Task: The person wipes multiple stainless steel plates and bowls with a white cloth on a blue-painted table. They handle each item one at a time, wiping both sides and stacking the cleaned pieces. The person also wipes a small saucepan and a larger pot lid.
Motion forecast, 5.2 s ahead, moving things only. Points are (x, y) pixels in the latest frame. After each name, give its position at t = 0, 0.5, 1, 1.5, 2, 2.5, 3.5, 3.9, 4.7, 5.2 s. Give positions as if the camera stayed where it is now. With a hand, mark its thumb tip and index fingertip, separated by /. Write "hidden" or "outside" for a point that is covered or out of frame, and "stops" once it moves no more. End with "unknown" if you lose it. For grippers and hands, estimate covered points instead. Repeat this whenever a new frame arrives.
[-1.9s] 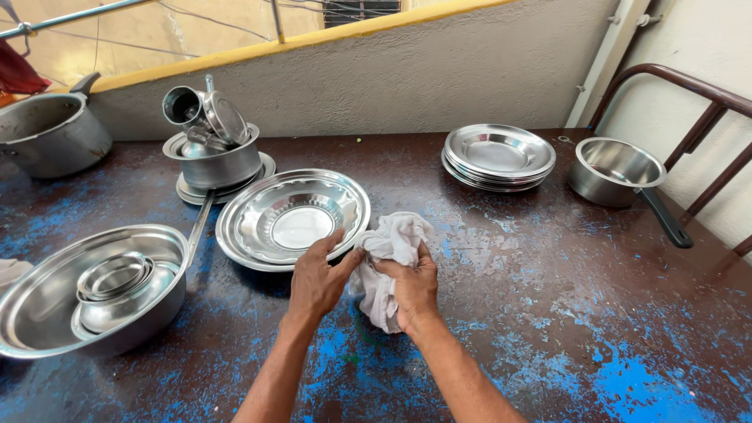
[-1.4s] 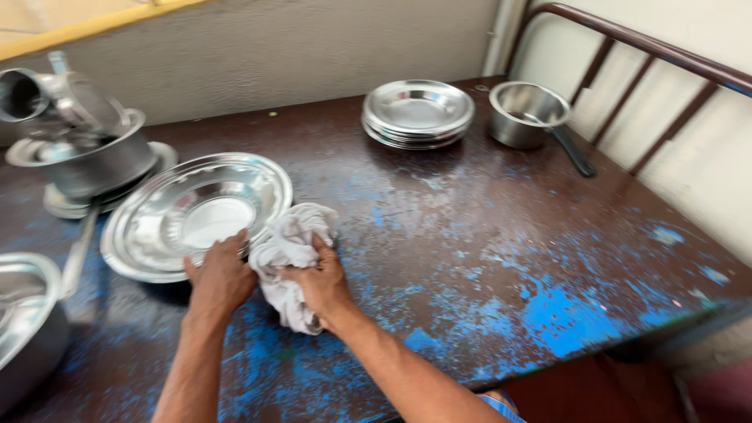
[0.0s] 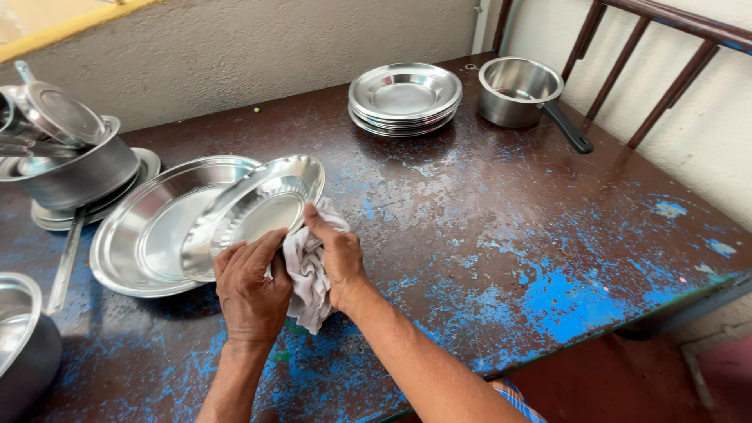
white cloth: (308, 268) (289, 270) (266, 290) (283, 272) (285, 271) (287, 270) (342, 232) (306, 241) (308, 231) (292, 213)
scalloped steel bowl: (256, 215) (137, 185) (170, 183) (183, 186) (188, 184) (188, 184) (265, 156) (251, 205) (301, 209) (288, 199)
left hand: (279, 247)/(282, 229) (130, 231)/(112, 220) (157, 235)/(137, 220) (149, 240)/(153, 235) (154, 237)/(157, 231) (154, 239)/(158, 235) (189, 218)/(199, 212) (223, 247)/(239, 239) (224, 240)/(249, 219) (219, 240)/(246, 211)
right hand: (309, 207)/(296, 224) (292, 219)/(279, 234) (254, 254)/(252, 263) (288, 220)/(278, 227) (295, 217)/(282, 224) (295, 216)/(280, 225) (300, 220)/(308, 206) (275, 294)/(260, 269) (290, 272)/(260, 241) (324, 227)/(306, 178)

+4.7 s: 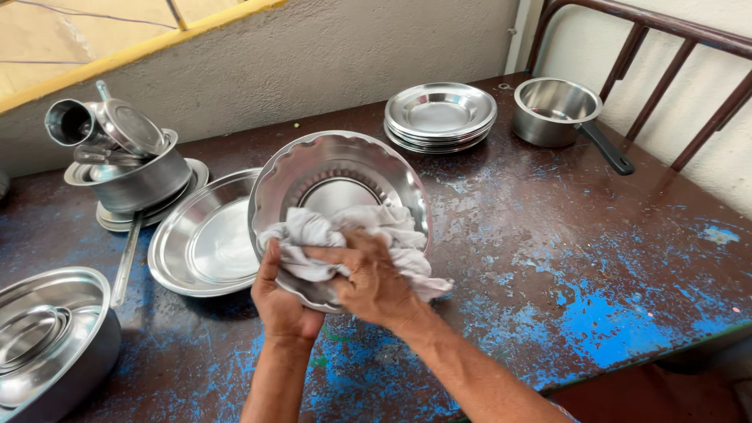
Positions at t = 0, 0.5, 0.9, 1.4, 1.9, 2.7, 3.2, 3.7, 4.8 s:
white cloth: (347, 239) (332, 221) (315, 244) (320, 248) (334, 247) (291, 233) (307, 258) (298, 261) (373, 198)
scalloped steel bowl: (338, 217) (328, 207) (351, 215) (346, 206) (310, 199) (331, 210) (328, 210) (311, 192) (371, 231)
left hand: (269, 243)/(292, 224) (267, 242)/(290, 216) (278, 240)/(300, 216) (274, 238)/(295, 215) (248, 239)/(268, 216) (263, 241)/(280, 216) (266, 237)/(281, 217) (244, 232)/(270, 231) (307, 250)/(323, 239)
right hand: (328, 277)/(303, 245) (361, 235)/(348, 188) (344, 268)/(315, 246) (332, 272)/(310, 233) (334, 266)/(320, 235) (318, 261)/(285, 233) (324, 289)/(301, 241) (324, 292)/(287, 273) (334, 237)/(319, 209)

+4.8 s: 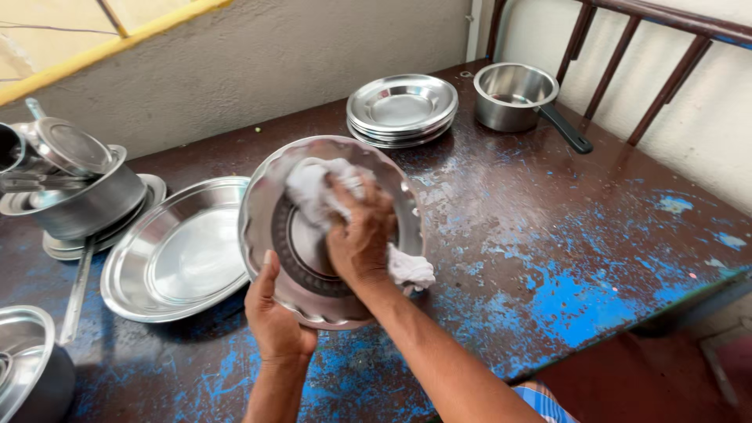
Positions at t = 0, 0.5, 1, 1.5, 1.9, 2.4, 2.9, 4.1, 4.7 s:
white cloth: (329, 197) (305, 203) (289, 226) (263, 249) (287, 228) (296, 222) (259, 246) (259, 242) (245, 248)
scalloped steel bowl: (333, 231) (312, 226) (335, 226) (264, 222) (262, 217) (266, 220) (293, 225) (294, 219) (268, 215)
left hand: (265, 260)/(284, 245) (243, 252)/(264, 241) (264, 251)/(274, 234) (197, 254)/(217, 232) (195, 255)/(213, 232) (203, 253)/(210, 233) (227, 255)/(236, 231) (223, 266)/(257, 234) (196, 253)/(213, 233)
right hand: (293, 242)/(273, 216) (309, 235)/(289, 198) (287, 247)/(273, 214) (286, 288)/(268, 250) (298, 247)/(284, 221) (301, 254)/(281, 222) (286, 257)/(281, 227) (254, 297)/(265, 227) (276, 279)/(260, 243)

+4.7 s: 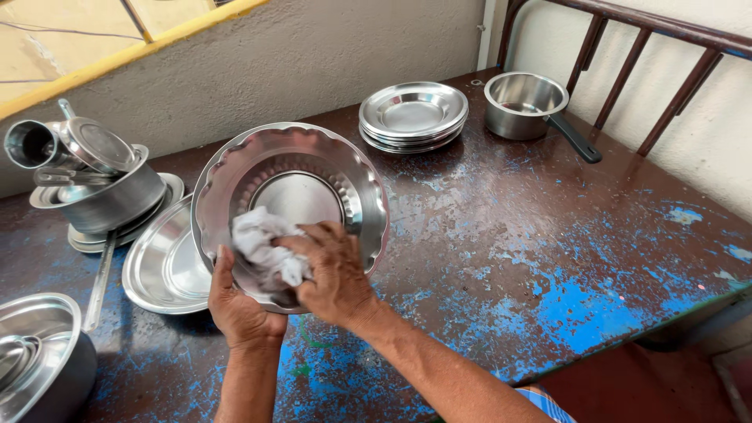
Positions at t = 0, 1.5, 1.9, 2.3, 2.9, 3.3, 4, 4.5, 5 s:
white cloth: (268, 247) (296, 241) (295, 252) (278, 269) (322, 219) (310, 224) (304, 246) (320, 209) (277, 269)
scalloped steel bowl: (290, 216) (283, 210) (261, 208) (259, 202) (278, 208) (258, 213) (286, 220) (299, 214) (303, 224)
left hand: (221, 249)/(238, 231) (218, 246)/(229, 233) (195, 243)/(208, 225) (200, 236)/(205, 222) (221, 255)/(229, 238) (205, 256)/(217, 240) (224, 254)/(229, 242) (237, 246)/(242, 231) (237, 246)/(252, 235)
right hand: (295, 278)/(281, 243) (315, 267)/(305, 234) (313, 276)/(307, 247) (317, 281)/(297, 251) (344, 249)/(329, 214) (326, 254)/(318, 220) (332, 264)/(314, 240) (340, 238)/(337, 208) (304, 281)/(283, 252)

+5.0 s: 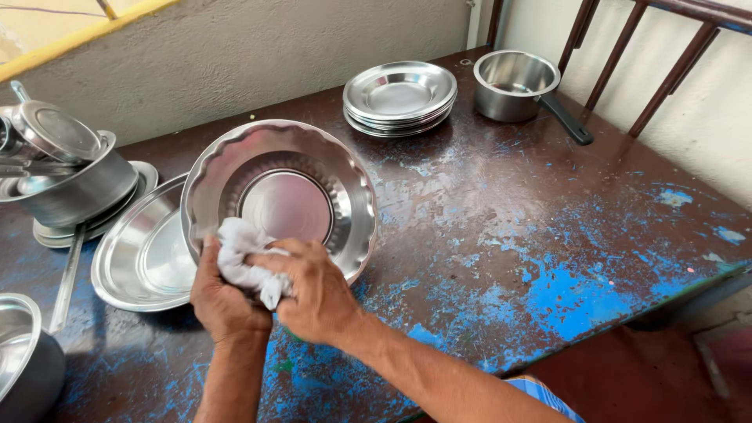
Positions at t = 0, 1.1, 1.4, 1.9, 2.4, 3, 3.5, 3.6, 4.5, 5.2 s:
white cloth: (250, 261) (310, 199) (324, 192) (257, 246) (240, 273) (299, 213) (299, 210) (254, 270) (243, 279) (280, 241)
scalloped steel bowl: (278, 213) (258, 205) (256, 191) (275, 200) (233, 194) (254, 193) (241, 196) (254, 198) (226, 203) (240, 204)
left hand: (207, 238)/(224, 225) (185, 233)/(196, 220) (198, 223)/(203, 201) (233, 255)/(250, 235) (176, 253)/(220, 236) (210, 253)/(228, 232) (202, 256)/(217, 235) (201, 245)/(221, 232) (169, 241)/(196, 220) (178, 257)/(205, 231)
right hand: (281, 272)/(257, 243) (319, 225)/(324, 195) (312, 217)/(332, 185) (252, 276)/(259, 248) (262, 294)/(241, 277) (328, 236)/(301, 220) (327, 237)/(296, 218) (293, 283)/(251, 266) (276, 315)/(242, 293) (309, 262)/(277, 239)

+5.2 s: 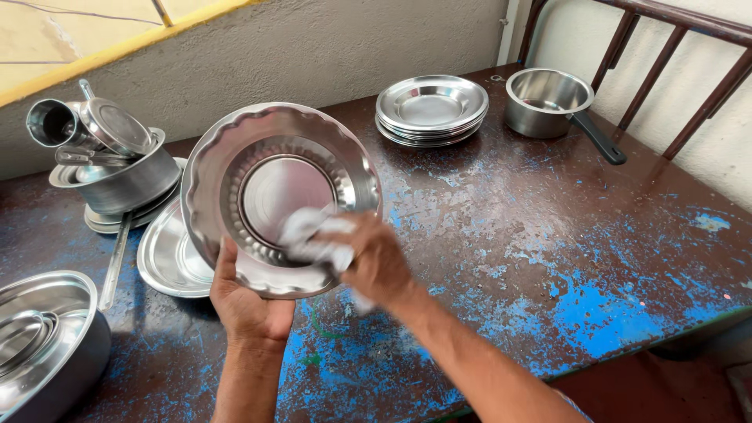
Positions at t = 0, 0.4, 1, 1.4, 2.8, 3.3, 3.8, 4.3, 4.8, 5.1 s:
white cloth: (317, 237) (301, 246) (293, 248) (317, 229) (278, 282) (304, 248) (293, 197) (325, 139) (361, 168) (321, 194)
scalloped steel bowl: (282, 200) (274, 198) (285, 200) (286, 202) (295, 212) (315, 213) (354, 226) (355, 221) (273, 207) (318, 219)
left hand: (225, 245)/(248, 224) (223, 244)/(243, 222) (225, 231)/(248, 217) (232, 224)/(244, 207) (222, 239)/(252, 227) (266, 242)/(249, 229) (308, 266)/(301, 242) (309, 267)/(299, 229) (236, 250)/(216, 229) (259, 243)/(258, 230)
right hand: (342, 260)/(315, 235) (322, 268)/(296, 247) (314, 274)/(281, 243) (320, 264)/(304, 236) (308, 296)/(278, 263) (327, 291)/(306, 248) (309, 228)/(292, 193) (317, 187)/(300, 152) (376, 178)/(352, 157) (325, 219)/(307, 199)

